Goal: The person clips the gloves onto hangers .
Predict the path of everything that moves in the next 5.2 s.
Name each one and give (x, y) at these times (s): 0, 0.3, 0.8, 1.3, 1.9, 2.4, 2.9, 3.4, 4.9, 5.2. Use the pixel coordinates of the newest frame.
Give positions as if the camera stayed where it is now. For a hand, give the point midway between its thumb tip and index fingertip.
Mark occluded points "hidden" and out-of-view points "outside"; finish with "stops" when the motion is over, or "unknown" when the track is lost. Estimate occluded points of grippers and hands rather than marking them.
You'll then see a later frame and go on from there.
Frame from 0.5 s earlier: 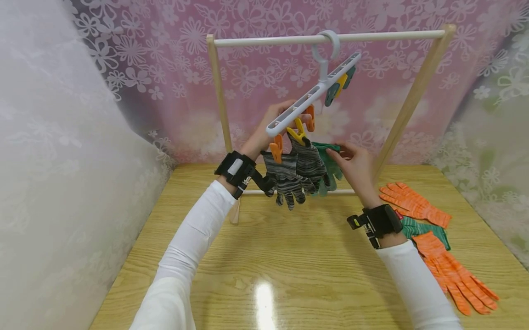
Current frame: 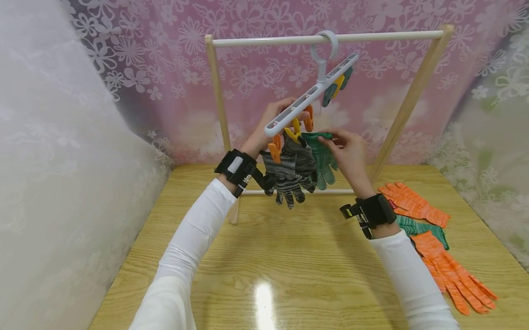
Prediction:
green knit glove: (322, 158) (317, 153) (318, 154) (320, 153) (315, 152) (312, 149) (304, 148) (295, 147) (291, 135) (291, 135)
left hand: (310, 112) (309, 112) (309, 111) (309, 111) (304, 115) (286, 118) (264, 126) (240, 126) (344, 110) (356, 103)
right hand: (323, 135) (319, 132) (317, 129) (318, 124) (315, 126) (315, 140) (312, 152) (303, 156) (324, 171) (332, 175)

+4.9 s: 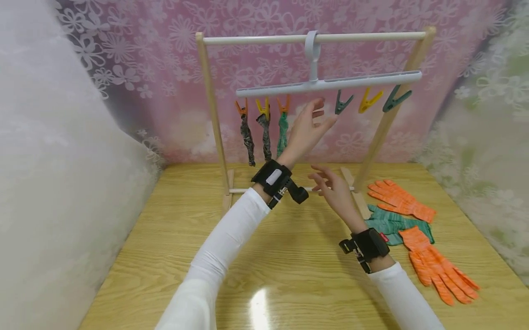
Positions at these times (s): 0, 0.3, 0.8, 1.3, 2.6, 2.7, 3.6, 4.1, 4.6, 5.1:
orange knit glove: (434, 266) (434, 266) (434, 266) (434, 266) (437, 265) (436, 266) (384, 273) (353, 266) (335, 253) (326, 241)
left hand: (334, 108) (345, 102) (349, 107) (344, 110) (333, 115) (332, 115) (332, 116) (331, 115) stops
right hand: (315, 169) (323, 173) (330, 180) (371, 190) (395, 245) (394, 247) (354, 262) (332, 258) (317, 243) (308, 236)

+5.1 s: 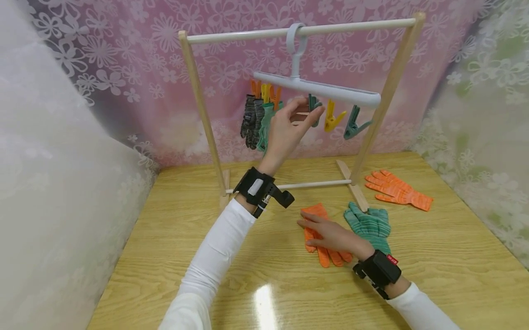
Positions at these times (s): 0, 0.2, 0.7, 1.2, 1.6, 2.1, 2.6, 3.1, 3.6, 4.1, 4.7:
orange knit glove: (324, 237) (325, 236) (325, 236) (322, 243) (322, 243) (316, 236) (308, 223) (304, 211) (301, 202) (302, 191) (303, 183)
left hand: (320, 109) (323, 107) (321, 107) (313, 113) stops
right hand: (306, 232) (306, 232) (323, 200) (320, 213) (319, 214) (314, 206) (309, 193) (309, 182) (309, 175) (312, 166) (315, 159)

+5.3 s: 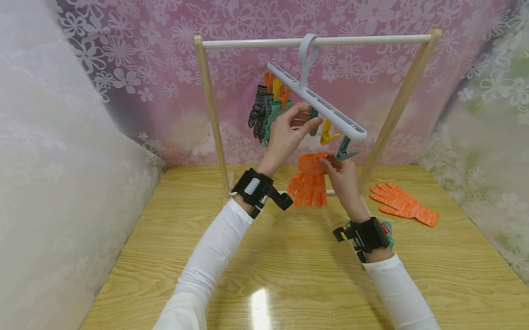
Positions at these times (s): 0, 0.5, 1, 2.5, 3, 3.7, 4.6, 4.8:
orange knit glove: (310, 180) (309, 174) (309, 170) (307, 161) (308, 159) (310, 162) stops
right hand: (322, 156) (324, 149) (325, 145) (324, 133) (325, 130) (327, 131) (327, 131) (322, 139)

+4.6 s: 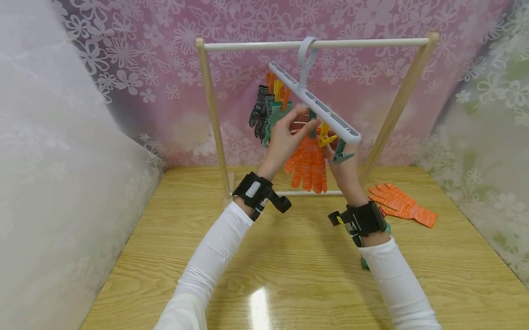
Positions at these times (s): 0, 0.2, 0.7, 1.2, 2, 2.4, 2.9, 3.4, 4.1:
orange knit glove: (309, 162) (309, 162) (319, 155) (321, 156) stops
left hand: (318, 119) (317, 121) (310, 116) (322, 121) (343, 130) (340, 129) stops
right hand: (326, 132) (321, 139) (326, 152) (323, 152) (323, 171) (352, 179) (368, 221) (367, 247) (347, 244)

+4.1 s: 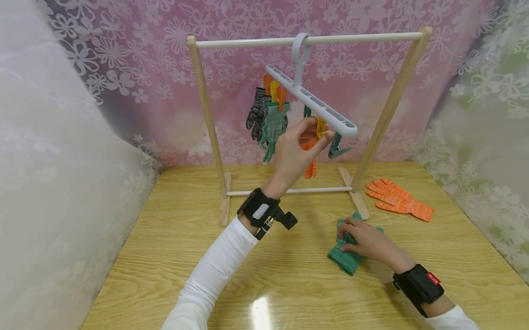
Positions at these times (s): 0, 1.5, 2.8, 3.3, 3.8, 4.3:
green knit glove: (351, 247) (336, 248) (329, 245) (324, 239) (321, 231) (316, 225)
right hand: (343, 245) (335, 239) (318, 219) (315, 210) (315, 204) (315, 196)

